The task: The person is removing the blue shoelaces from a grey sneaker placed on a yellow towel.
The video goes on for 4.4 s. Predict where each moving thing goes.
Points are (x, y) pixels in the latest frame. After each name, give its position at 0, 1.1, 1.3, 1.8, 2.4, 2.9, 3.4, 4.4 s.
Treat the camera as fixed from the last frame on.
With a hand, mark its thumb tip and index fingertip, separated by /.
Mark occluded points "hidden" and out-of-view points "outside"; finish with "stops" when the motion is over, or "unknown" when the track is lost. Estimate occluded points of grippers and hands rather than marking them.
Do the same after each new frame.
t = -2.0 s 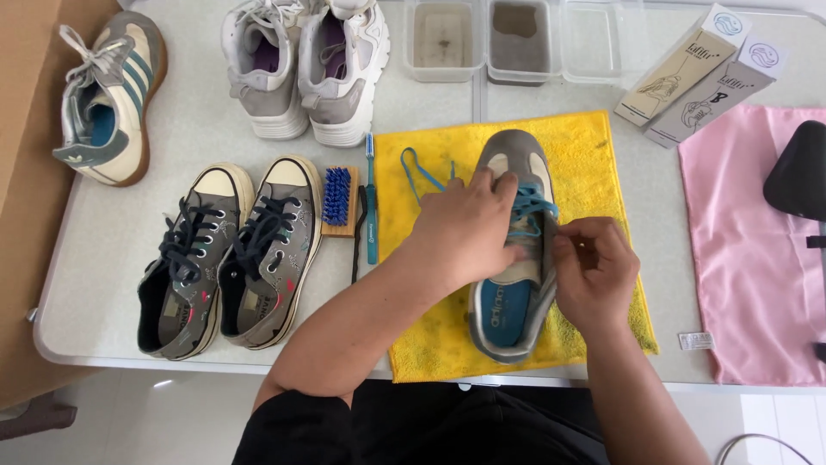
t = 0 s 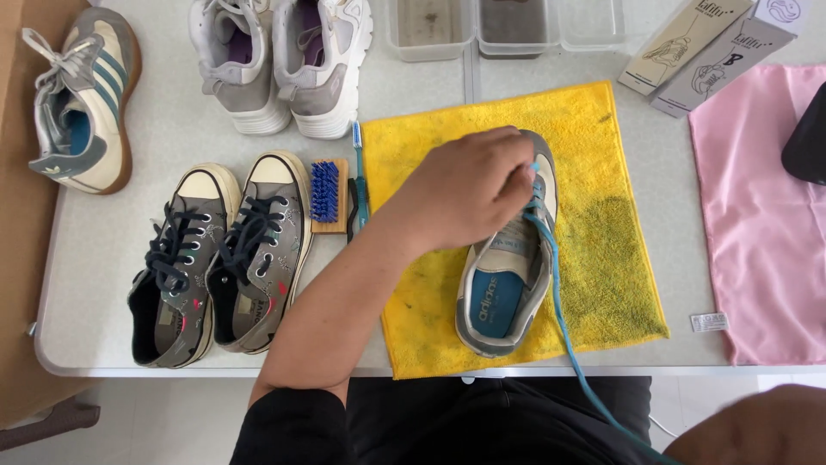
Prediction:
blue shoelace: (537, 213) (514, 207) (515, 205) (518, 209) (532, 210) (520, 218) (526, 215) (518, 205)
left hand: (521, 177)/(519, 188) (490, 227)/(487, 199) (493, 230)/(490, 206) (491, 227)/(487, 205) (481, 225)/(486, 233) (469, 209)/(474, 217) (475, 210)/(481, 206) (504, 213)/(500, 190)
right hand: outside (505, 233)/(513, 224) (495, 229)/(517, 237) (512, 226)/(511, 207) (546, 213)/(557, 228) (547, 263)/(540, 273) (546, 220)/(544, 193) (583, 218)/(574, 182)

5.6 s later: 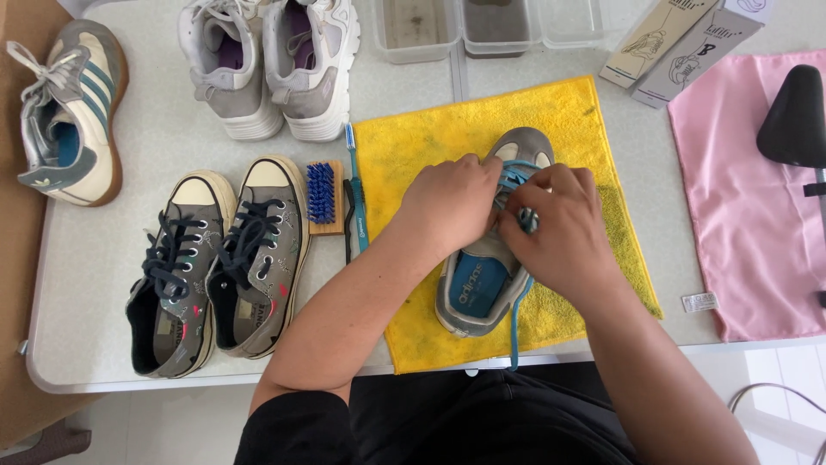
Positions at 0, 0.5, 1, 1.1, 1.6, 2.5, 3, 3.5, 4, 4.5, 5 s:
blue shoelace: (516, 194) (528, 193) (530, 201) (531, 203) (533, 210) (513, 184) (527, 196) stops
left hand: (486, 201)/(485, 189) (482, 187)/(494, 167) (482, 194)/(498, 164) (486, 194)/(495, 167) (486, 192)/(488, 173) (479, 189)/(474, 195) (485, 191)/(480, 200) (483, 198)/(506, 179) (482, 199)/(500, 192) (500, 199)/(499, 202) (510, 200)/(511, 191)
right hand: (504, 213)/(509, 210) (610, 214)/(605, 221) (590, 240)/(580, 244) (589, 256)/(581, 262) (770, 378)/(754, 380) (507, 206)/(504, 207) (616, 319)/(584, 324) (539, 230)/(547, 189) (553, 226)/(548, 192) (549, 225)/(543, 194) (544, 227)/(541, 195)

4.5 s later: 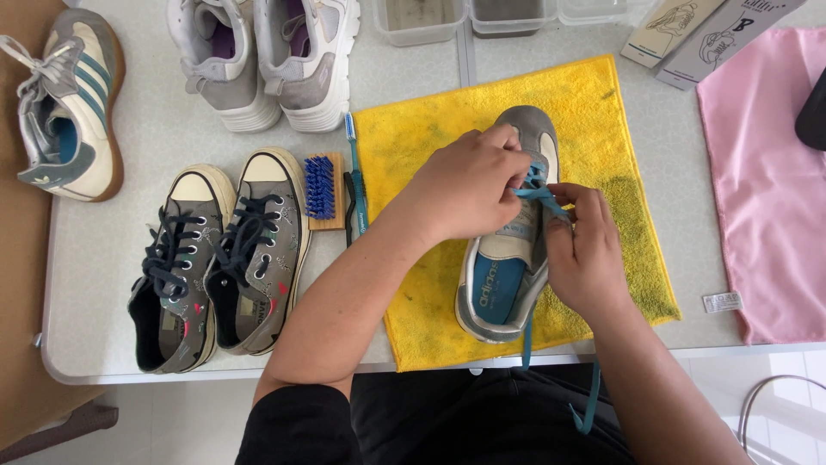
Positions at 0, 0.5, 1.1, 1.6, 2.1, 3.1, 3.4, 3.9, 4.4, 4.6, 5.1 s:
grey sneaker with blue insole: (510, 225) (510, 224) (509, 224) (508, 223) (508, 224) (508, 223) (509, 223) (508, 225) (509, 224) (507, 224) (492, 232)
blue shoelace: (538, 191) (540, 193) (538, 195) (519, 173) (523, 180) (538, 191) (542, 193) (542, 195) (544, 195) (541, 197) (519, 195)
left hand: (507, 196)/(506, 199) (518, 195)/(519, 186) (506, 187)/(525, 167) (406, 90)/(413, 57) (471, 155)/(486, 161) (510, 194)/(524, 171) (517, 194)/(525, 180) (524, 173)/(528, 173) (538, 169)/(563, 159) (539, 171)/(561, 167) (522, 165)/(531, 166)
right hand: (560, 221)/(554, 187) (555, 223)/(552, 189) (548, 222)/(547, 190) (548, 221)/(546, 191) (550, 222)/(547, 193) (558, 217)/(564, 188) (558, 216)/(567, 190) (547, 218)/(554, 203) (543, 218)/(551, 204) (541, 220)/(548, 203) (520, 223)/(535, 202)

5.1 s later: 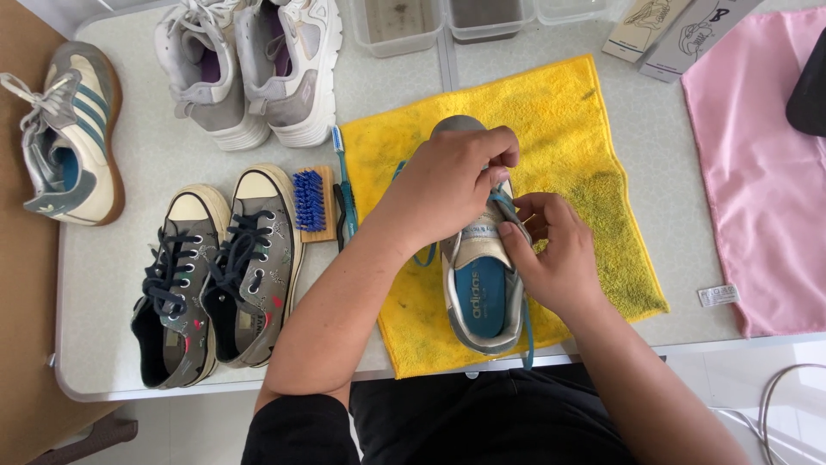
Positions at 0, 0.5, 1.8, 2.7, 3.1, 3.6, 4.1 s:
grey sneaker with blue insole: (480, 235) (480, 233) (467, 233) (466, 234) (461, 237) (469, 235) (473, 233)
blue shoelace: (501, 199) (484, 187) (469, 167) (471, 150) (470, 159) (482, 163) (444, 170)
left hand: (501, 169)/(511, 170) (475, 184)/(468, 183) (466, 225)/(461, 141) (463, 140)/(465, 137) (495, 192)/(476, 141) (458, 185)/(461, 182) (422, 126)/(412, 128)
right hand: (507, 226)/(522, 203) (503, 233)/(517, 201) (489, 168)/(487, 168) (468, 188)/(465, 174) (499, 143)/(490, 140) (481, 211)/(494, 187) (487, 207)/(481, 187)

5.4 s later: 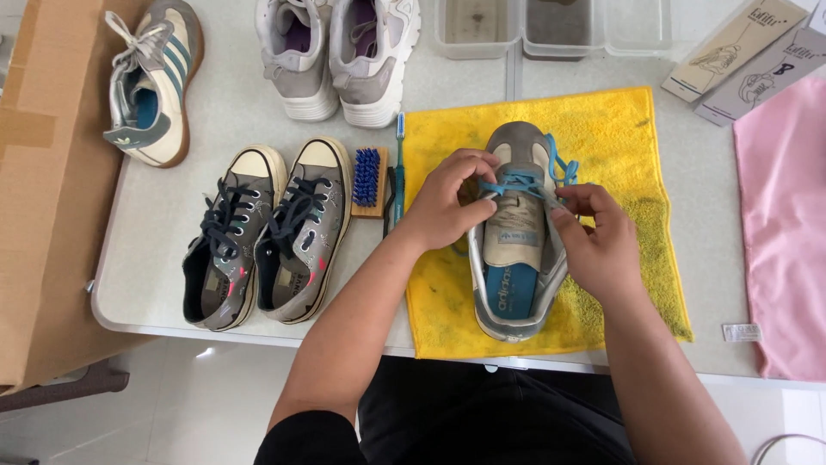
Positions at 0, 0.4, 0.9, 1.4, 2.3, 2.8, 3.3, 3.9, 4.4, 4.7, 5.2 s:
blue shoelace: (520, 182) (522, 182) (517, 184) (504, 195) (511, 179) (504, 187) (515, 191) (516, 188) (518, 180) (517, 179) (484, 167)
left hand: (494, 203)/(495, 182) (498, 199)/(475, 197) (510, 242)/(521, 228) (514, 234)/(497, 205) (494, 187)/(497, 179) (501, 198)/(496, 179) (517, 229)/(495, 235) (475, 171)/(495, 168) (510, 189)/(505, 174) (505, 185)/(506, 178) (452, 152)/(458, 153)
right hand: (563, 212)/(562, 196) (561, 215)/(574, 207) (559, 216)/(570, 202) (510, 182)/(514, 172) (530, 168)/(533, 164) (510, 199)/(503, 173) (530, 153)/(524, 161) (524, 155)/(523, 158) (554, 132)/(547, 144) (545, 138)/(546, 134) (493, 179)/(494, 168)

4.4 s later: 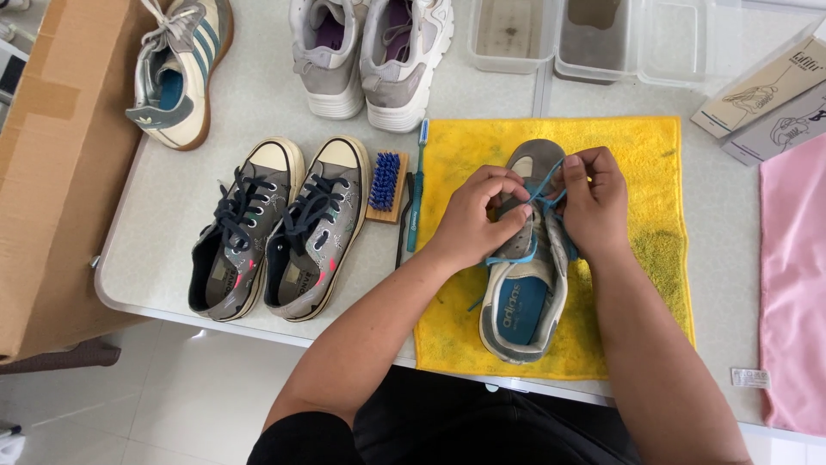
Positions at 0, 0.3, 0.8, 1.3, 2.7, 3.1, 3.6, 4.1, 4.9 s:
blue shoelace: (538, 200) (538, 200) (507, 185) (540, 189) (511, 172) (512, 171) (513, 169) (485, 159) (513, 169)
left hand: (531, 210)/(527, 194) (526, 205)/(527, 197) (477, 166)/(482, 168) (536, 205)/(529, 180) (502, 174)/(506, 175) (505, 176)/(509, 171) (494, 169)/(492, 182) (441, 144)/(440, 127) (530, 196)/(522, 188)
right hand: (579, 157)/(571, 167) (570, 161)/(572, 157) (513, 198)/(516, 186) (562, 165)/(549, 173) (516, 198)/(515, 187) (535, 177)/(519, 179) (541, 175)/(528, 183) (515, 199)/(516, 188) (526, 188)/(520, 177)

